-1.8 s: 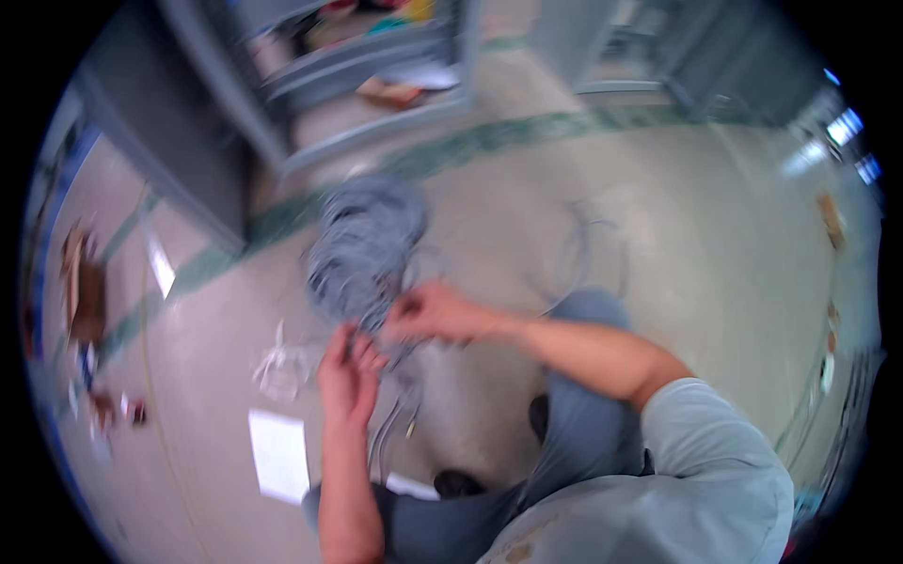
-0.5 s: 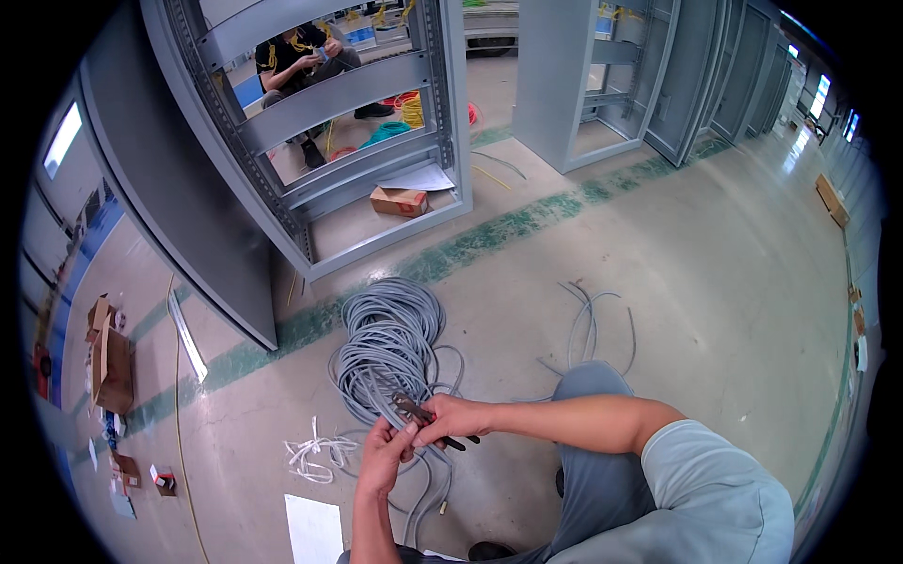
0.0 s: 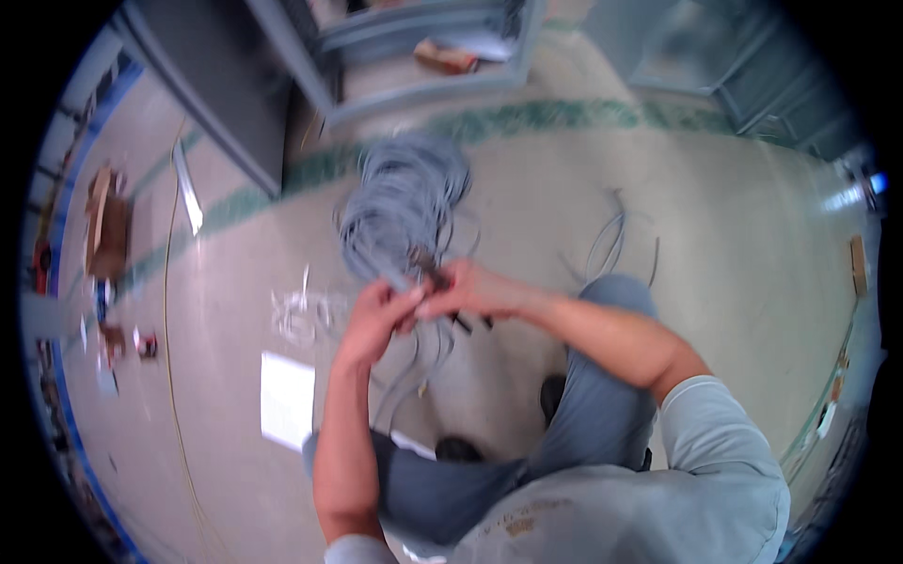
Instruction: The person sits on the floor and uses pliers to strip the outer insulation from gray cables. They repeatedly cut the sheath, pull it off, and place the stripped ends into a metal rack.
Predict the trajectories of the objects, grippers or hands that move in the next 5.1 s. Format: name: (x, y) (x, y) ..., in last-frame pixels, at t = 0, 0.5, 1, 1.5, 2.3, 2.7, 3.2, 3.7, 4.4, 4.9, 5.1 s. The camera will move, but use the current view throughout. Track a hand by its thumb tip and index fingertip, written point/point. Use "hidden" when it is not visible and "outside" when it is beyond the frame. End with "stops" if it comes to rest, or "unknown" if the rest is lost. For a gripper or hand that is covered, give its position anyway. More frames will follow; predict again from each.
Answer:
black-handled cable cutters: (436, 278) (447, 281) (451, 274) (457, 313) (460, 331) (462, 332) (465, 335) (472, 252) (636, 176) (646, 207) (570, 220)
bunch of gray cable lengths: (399, 278) (389, 271) (390, 274) (396, 281) (417, 275) (419, 276) (421, 273) (428, 264) (573, 226) (616, 253) (634, 251)
gray cable strand: hidden hidden hidden hidden hidden hidden (487, 386) (487, 386) (487, 386) (498, 365) (501, 358)
left hand: (416, 289)/(418, 292) (407, 276)/(408, 278) (409, 288)/(410, 287) (410, 296)/(408, 299) (437, 306)/(433, 308) (438, 307)/(436, 310) (440, 309)/(438, 312) (456, 316)/(454, 313) (508, 293)/(498, 292) (486, 351)/(479, 345) (480, 393)/(477, 383)
right hand: (423, 311)/(430, 307) (432, 312)/(442, 310) (436, 292)/(440, 304) (475, 318)/(447, 309) (478, 334)/(446, 316) (461, 337)/(453, 319) (462, 345)/(466, 332) (446, 254)/(449, 281) (595, 182)/(596, 181) (632, 225)/(652, 234) (557, 244)/(561, 235)

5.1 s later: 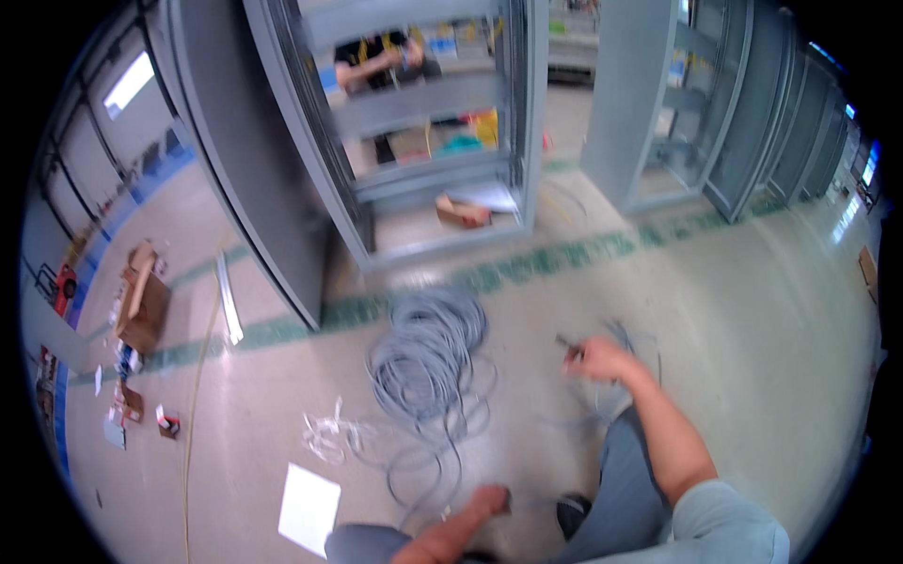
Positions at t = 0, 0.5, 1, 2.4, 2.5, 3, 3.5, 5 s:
black-handled cable cutters: (576, 350) (566, 340) (546, 365) hidden hidden hidden outside outside
gray cable strand: (523, 478) (530, 465) (483, 407) hidden hidden hidden hidden outside
left hand: (504, 511)/(501, 502) (518, 479)/(511, 477) (492, 409)/(499, 417) unknown
right hand: (565, 372)/(570, 364) (555, 357)/(562, 355) (522, 385)/(514, 382) unknown

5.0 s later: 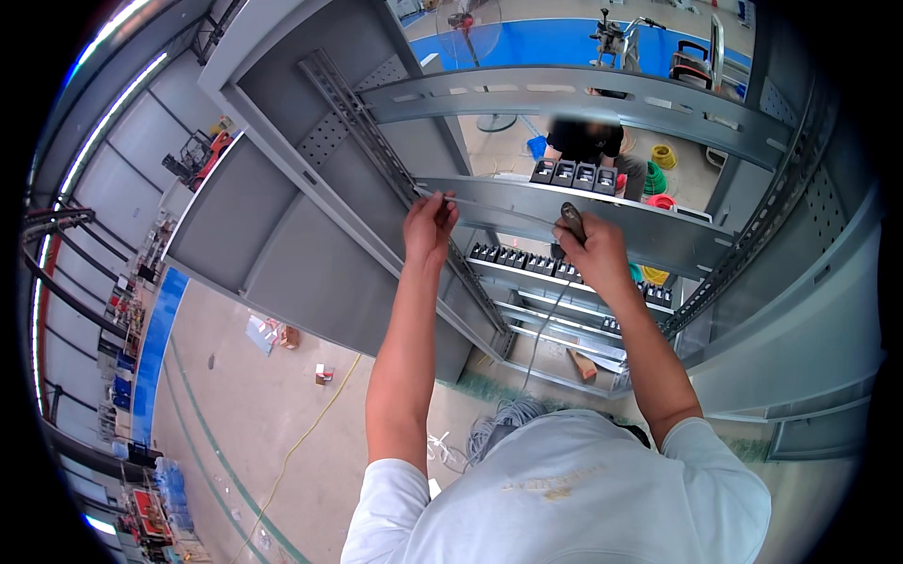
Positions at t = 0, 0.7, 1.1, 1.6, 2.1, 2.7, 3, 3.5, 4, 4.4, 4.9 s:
black-handled cable cutters: (573, 226) (560, 190) (550, 190) (547, 186) (548, 188) (546, 193) (547, 190) (556, 227) (559, 395) (528, 392) (520, 429)
gray cable strand: (501, 210) (491, 182) (488, 181) (488, 183) (498, 192) (519, 187) (523, 187) (504, 238) (497, 323) (499, 351) (493, 400)
left hand: (435, 193)/(436, 196) (422, 176)/(432, 179) (421, 176)/(430, 179) (438, 184)/(431, 183) (490, 202)/(470, 182) (509, 197)/(510, 184) (515, 197)/(515, 183) (501, 242)/(501, 239) (479, 334)/(482, 332) (484, 365)/(480, 365) (484, 416)/(480, 413)
right hand: (557, 232)/(569, 236) (545, 201)/(554, 198) (543, 200)/(549, 191) (544, 194)/(552, 194) (545, 195)/(553, 196) (544, 198)/(551, 195) (544, 197)/(551, 194) (535, 237)/(541, 233) (541, 412)/(532, 407) (529, 411)/(516, 389) (526, 456)/(518, 406)

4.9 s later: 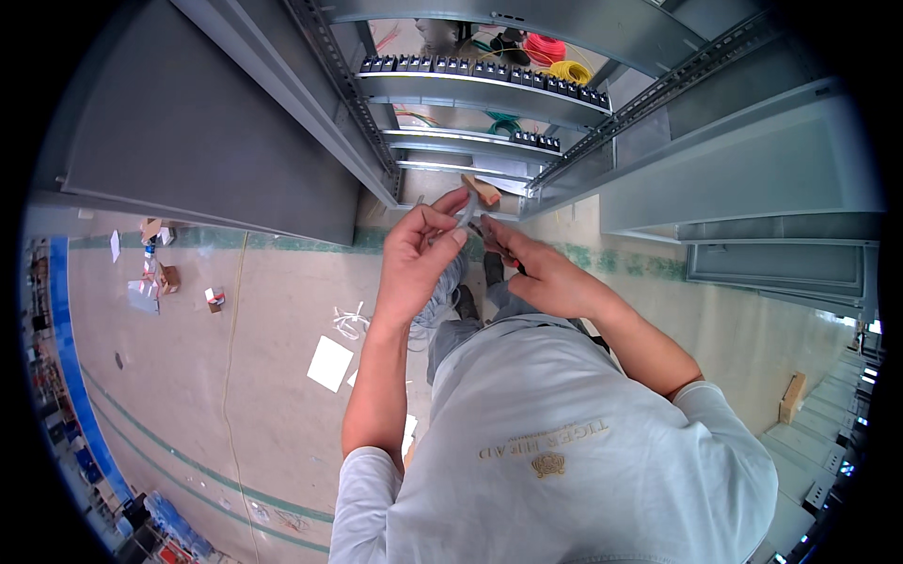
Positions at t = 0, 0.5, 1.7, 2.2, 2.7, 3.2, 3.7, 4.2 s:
black-handled cable cutters: (501, 247) (531, 276) (587, 330) (568, 327) (482, 366) (466, 372) (579, 238) (540, 252)
gray cable strand: (468, 210) (516, 248) (558, 319) (498, 325) (442, 372) (443, 369) (481, 331) (419, 317)
left hand: (462, 235)/(455, 233) (513, 268)/(507, 261) (556, 315)/(573, 292) (513, 306)/(509, 297) (470, 368)/(473, 345) (459, 372)/(462, 344) (456, 379)/(480, 376) (425, 360)/(440, 350)
right hand: (521, 279)/(489, 218) (544, 307)/(516, 248) (587, 358)/(575, 342) (550, 353)/(542, 337) (468, 393)/(458, 376) (450, 400)/(447, 384) (524, 278)/(514, 243) (522, 247)/(499, 253)

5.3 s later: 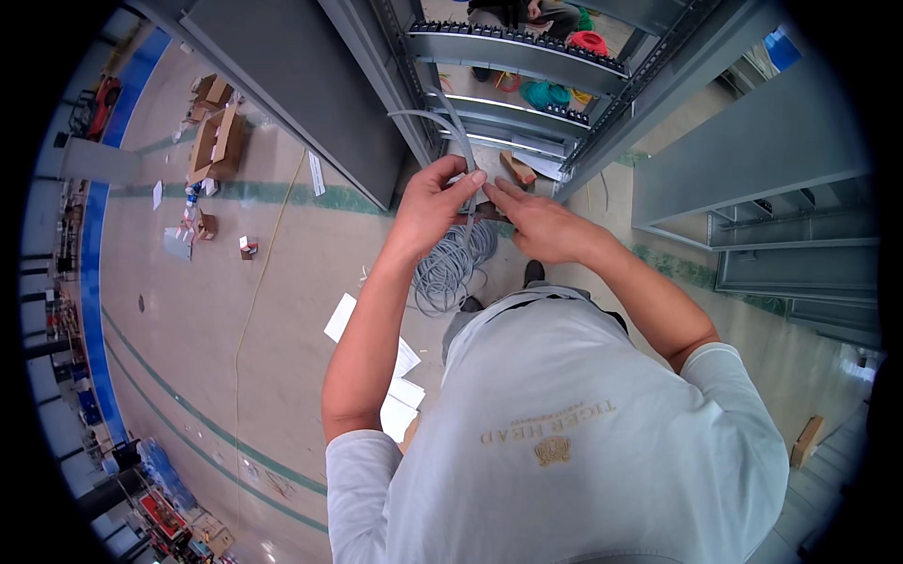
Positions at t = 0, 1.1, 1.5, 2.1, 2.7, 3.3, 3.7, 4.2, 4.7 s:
black-handled cable cutters: (491, 211) (505, 240) (509, 255) (527, 268) (532, 281) (523, 271) (519, 256) (507, 206) (501, 205)
gray cable strand: (466, 155) (491, 172) (485, 205) (492, 210) (487, 249) (486, 211) (480, 208) (444, 200) (449, 210)
left hand: (480, 172)/(476, 178) (504, 190)/(498, 202) (484, 196)/(498, 203) (494, 212)/(505, 226) (486, 242)/(496, 251) (492, 218)/(495, 234) (476, 201)/(482, 215) (428, 182)/(447, 193) (430, 185)/(451, 196)
right hand: (525, 231)/(492, 187) (497, 252)/(505, 247) (499, 272)/(502, 260) (532, 285)/(515, 269) (539, 300)/(527, 282) (527, 294)/(524, 284) (518, 282)/(517, 274) (479, 234)/(480, 218) (471, 225)/(471, 213)

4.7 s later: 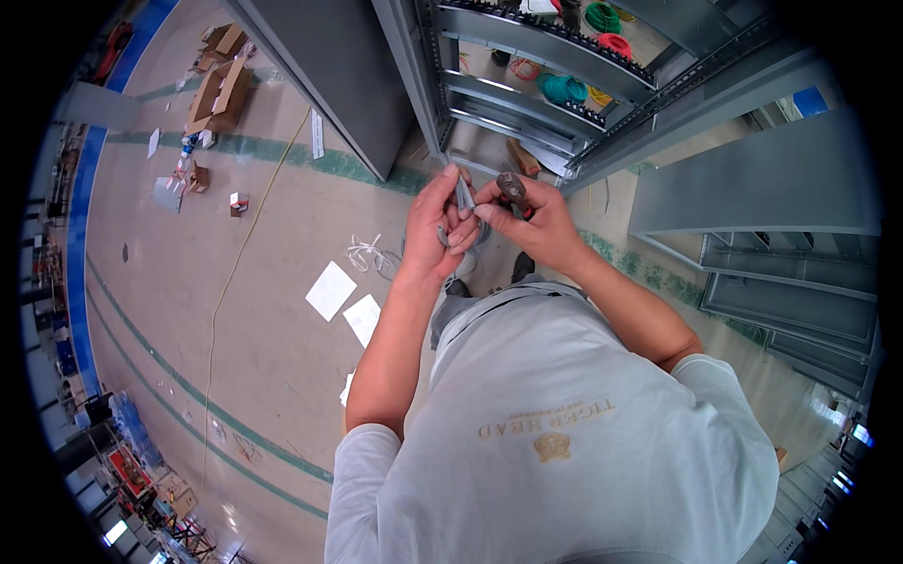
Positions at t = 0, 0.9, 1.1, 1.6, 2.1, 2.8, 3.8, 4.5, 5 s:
black-handled cable cutters: (518, 199) (487, 230) (486, 227) (556, 134) (581, 127) (582, 130) (524, 213) (560, 201) (560, 232)
gray cable strand: (463, 196) (459, 185) (454, 181) (499, 187) (502, 183) (516, 182) (445, 128) (503, 217) (488, 239)
left hand: (445, 167)/(466, 181) (437, 168)/(452, 183) (440, 169)/(454, 181) (494, 235)/(501, 235) (477, 248)/(482, 239) (505, 216)/(512, 224) (444, 111)/(461, 135) (526, 258)/(527, 238) (502, 277)/(502, 297)
right hand: (484, 216)/(485, 203) (464, 238)/(464, 215) (465, 241)/(465, 220) (530, 141)/(516, 150) (549, 129)/(541, 130) (533, 144)/(540, 119) (516, 229)/(500, 208) (534, 239)/(512, 207) (565, 284)/(513, 242)

